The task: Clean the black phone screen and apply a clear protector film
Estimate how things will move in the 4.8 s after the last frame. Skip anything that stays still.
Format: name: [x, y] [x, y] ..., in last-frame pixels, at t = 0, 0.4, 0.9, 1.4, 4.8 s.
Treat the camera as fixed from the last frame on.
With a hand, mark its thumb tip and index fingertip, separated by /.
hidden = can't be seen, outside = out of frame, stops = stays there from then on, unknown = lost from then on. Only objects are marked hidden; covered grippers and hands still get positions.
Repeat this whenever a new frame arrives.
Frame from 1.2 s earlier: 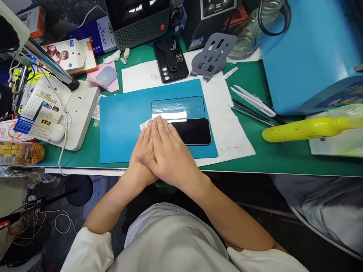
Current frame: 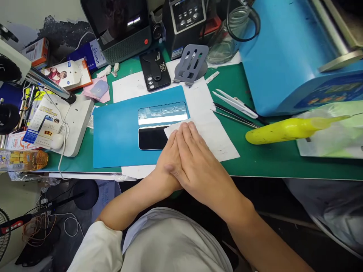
white cleaning wipe: [178, 130] [156, 132] [158, 138] [176, 131] [150, 142]
left hand: [197, 159]/[200, 133] [167, 155]/[164, 130] [166, 161]/[167, 137] [193, 157]/[198, 133] [161, 167]/[161, 143]
right hand: [162, 164]/[176, 130] [129, 162]/[142, 132] [132, 173]/[145, 140] [163, 163]/[176, 131] [128, 182]/[138, 146]

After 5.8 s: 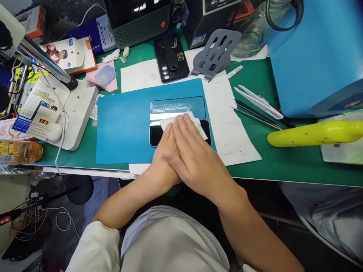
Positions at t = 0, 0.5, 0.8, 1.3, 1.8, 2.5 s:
white cleaning wipe: [183, 125] [158, 135] [172, 136] [186, 120] [155, 143] [130, 137]
left hand: [191, 152]/[194, 125] [167, 162]/[172, 135] [181, 162]/[183, 137] [199, 155]/[207, 127] [163, 154]/[172, 139] [144, 112]/[147, 100]
right hand: [163, 153]/[171, 121] [135, 172]/[145, 137] [153, 175]/[162, 137] [174, 150]/[186, 118] [164, 172]/[162, 133] [189, 98]/[180, 93]

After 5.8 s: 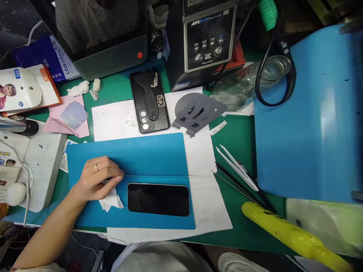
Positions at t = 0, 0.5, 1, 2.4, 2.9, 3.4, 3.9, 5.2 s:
clear screen protector: [162, 176] [163, 187] [165, 224] [163, 243] [154, 225] [154, 222] stops
left hand: [122, 175]/[123, 178] [123, 176]/[125, 180] [128, 194]/[130, 193] [131, 239]/[124, 206] [137, 219]/[130, 201] [135, 210]/[133, 197] [136, 212]/[137, 188] [135, 210]/[137, 189]

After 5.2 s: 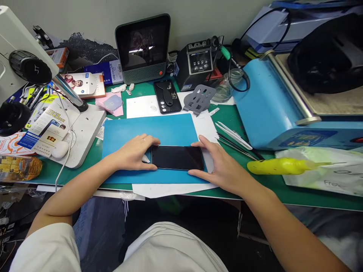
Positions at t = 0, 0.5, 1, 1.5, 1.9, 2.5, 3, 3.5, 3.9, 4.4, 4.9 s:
clear screen protector: [178, 157] [178, 156] [178, 156] [177, 155] [178, 157] [178, 159] [178, 158] [178, 158] [175, 134] [176, 143] [177, 154]
left hand: [156, 168]/[159, 148] [157, 167]/[159, 148] [157, 167]/[158, 148] [156, 165]/[159, 147] [156, 166]/[160, 148] [157, 167]/[160, 150] [158, 168]/[161, 148] [158, 170]/[162, 147] [160, 163]/[163, 128] [159, 154]/[163, 136] [160, 166]/[165, 140]
right hand: [189, 169]/[195, 134] [192, 168]/[197, 136] [192, 168]/[192, 141] [192, 167]/[190, 142] [194, 167]/[191, 143] [196, 168]/[193, 145] [195, 168]/[191, 147] [196, 168]/[191, 147] [196, 130]/[189, 137] [192, 143]/[188, 134] [192, 166]/[190, 141]

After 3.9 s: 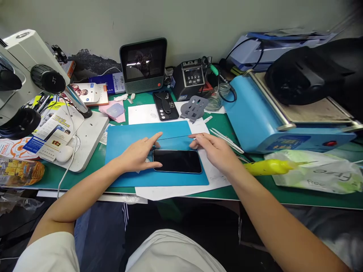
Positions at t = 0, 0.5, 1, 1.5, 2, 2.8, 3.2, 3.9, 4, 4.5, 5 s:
clear screen protector: [176, 139] [177, 147] [178, 158] [177, 159] [178, 145] [180, 156] [180, 160] stops
left hand: [162, 166]/[165, 133] [161, 158]/[164, 141] [162, 169]/[166, 145] [161, 173]/[167, 146] [162, 153]/[166, 135] [163, 168]/[162, 145] [162, 172]/[162, 152] [160, 170]/[160, 153] stops
right hand: [194, 135]/[188, 142] [191, 147]/[187, 139] [192, 169]/[189, 146] [196, 170]/[193, 147] [205, 138]/[193, 132] [190, 165]/[188, 140] [189, 170]/[185, 148] [187, 171]/[182, 152] stops

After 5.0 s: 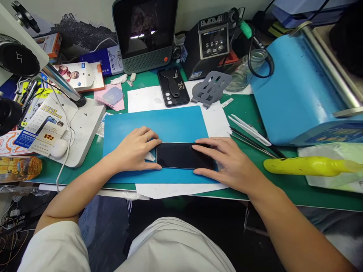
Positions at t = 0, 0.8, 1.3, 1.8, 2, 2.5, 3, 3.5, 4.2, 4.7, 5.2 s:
left hand: [162, 169]/[162, 144] [162, 167]/[161, 147] [162, 166]/[161, 146] [162, 166]/[162, 146] [161, 166]/[161, 146] [161, 169]/[162, 145] [163, 170]/[162, 144] [163, 167]/[162, 142] [162, 173]/[164, 146] [145, 153]/[141, 154] [158, 146]/[151, 151]
right hand: [194, 167]/[189, 146] [200, 165]/[192, 143] [200, 166]/[194, 141] [200, 166]/[195, 140] [200, 166]/[194, 141] [200, 166]/[195, 140] [200, 166]/[195, 140] [202, 165]/[194, 138] [202, 166]/[196, 142] [206, 164]/[198, 140] [204, 166]/[196, 139]

